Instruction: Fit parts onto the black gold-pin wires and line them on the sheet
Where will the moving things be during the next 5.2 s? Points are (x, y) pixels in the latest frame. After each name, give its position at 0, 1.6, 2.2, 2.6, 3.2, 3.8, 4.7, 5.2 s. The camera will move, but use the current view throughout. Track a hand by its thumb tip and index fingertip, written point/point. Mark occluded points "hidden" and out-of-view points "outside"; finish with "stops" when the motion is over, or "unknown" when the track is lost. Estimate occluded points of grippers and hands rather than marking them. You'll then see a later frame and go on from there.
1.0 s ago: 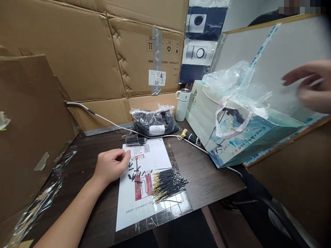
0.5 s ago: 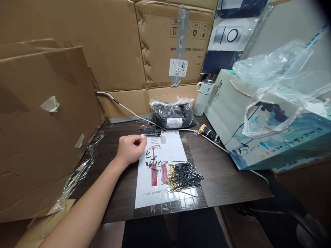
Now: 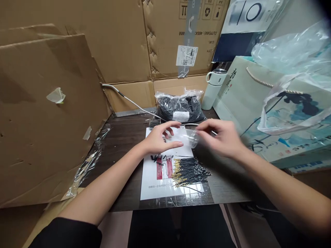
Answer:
small clear plastic bag: (185, 138) (170, 132) (172, 133) (173, 135) (171, 133) stops
tied bundle of black wires: (155, 123) (155, 123) (155, 123) (155, 123) (155, 123) (158, 126) (143, 124) (144, 124)
left hand: (182, 146)/(181, 127) (176, 140)/(171, 130) (177, 142)/(175, 129) (175, 143)/(176, 129) (164, 135)/(166, 127) (158, 131)/(157, 121) (142, 129)/(143, 119) (157, 146)/(154, 147)
right hand: (202, 131)/(201, 132) (211, 151)/(203, 149) (187, 155)/(188, 157) (187, 150)/(188, 153) (185, 148)/(184, 150) stops

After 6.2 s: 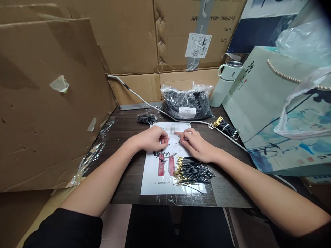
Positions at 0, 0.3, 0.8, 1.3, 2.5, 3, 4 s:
black gold-pin wire: (179, 143) (180, 141) (184, 138) (187, 139) stops
left hand: (164, 146)/(165, 148) (170, 145)/(171, 144) (181, 143)/(180, 141) (184, 143)/(181, 141) (184, 143)/(184, 142) (184, 143)/(185, 142) (184, 142)/(184, 139)
right hand: (182, 142)/(183, 144) (184, 140)/(185, 142) (189, 138)/(189, 139) (192, 141)/(192, 142) (190, 143)/(189, 144) (190, 144)/(189, 144) (192, 141)/(191, 143)

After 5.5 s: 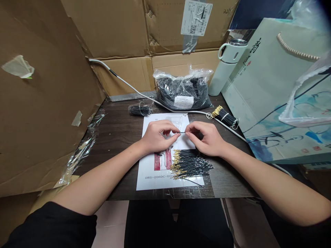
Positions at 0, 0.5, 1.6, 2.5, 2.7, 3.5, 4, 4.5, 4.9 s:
small clear plastic bag: (174, 120) (174, 120) (174, 120) (169, 122) (164, 120) (159, 116) stops
black gold-pin wire: (183, 132) (186, 125) (176, 131) (171, 128) (166, 125) (163, 120) stops
left hand: (179, 135)/(181, 134) (170, 127)/(172, 123) (160, 147)/(160, 149) (171, 132)/(174, 119) (168, 128)/(167, 115) (165, 144)/(167, 144) (177, 137)/(176, 138) (176, 134)/(175, 134) (176, 134)/(176, 135)
right hand: (188, 135)/(188, 135) (195, 127)/(195, 129) (186, 133)/(186, 134) (188, 140)/(188, 141) (189, 142)/(189, 143) (189, 150)/(190, 152) (191, 138)/(191, 140) stops

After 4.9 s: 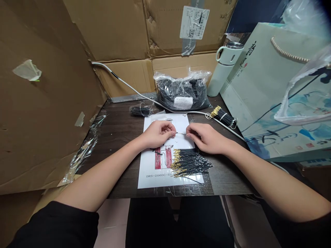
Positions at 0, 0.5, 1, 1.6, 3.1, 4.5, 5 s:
left hand: (176, 133)/(176, 134) (177, 134)/(179, 134) (179, 134)/(180, 135) (180, 137)/(179, 132) (179, 136)/(179, 133) (164, 137)/(168, 138) (162, 144)/(159, 143)

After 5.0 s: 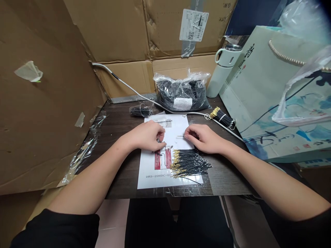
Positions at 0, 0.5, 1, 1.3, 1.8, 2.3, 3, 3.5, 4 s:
left hand: (162, 144)/(159, 144) (165, 146)/(165, 145) (172, 139)/(172, 140) (173, 138)/(174, 138) (176, 137)/(177, 137) (178, 137)/(179, 137) stops

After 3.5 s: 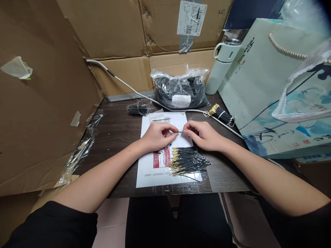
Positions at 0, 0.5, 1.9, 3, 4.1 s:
black gold-pin wire: (181, 132) (181, 132) (181, 124) stops
right hand: (185, 132)/(185, 134) (185, 132)/(185, 134) (187, 146)/(188, 148) (188, 130)/(188, 132) (186, 130)/(186, 133)

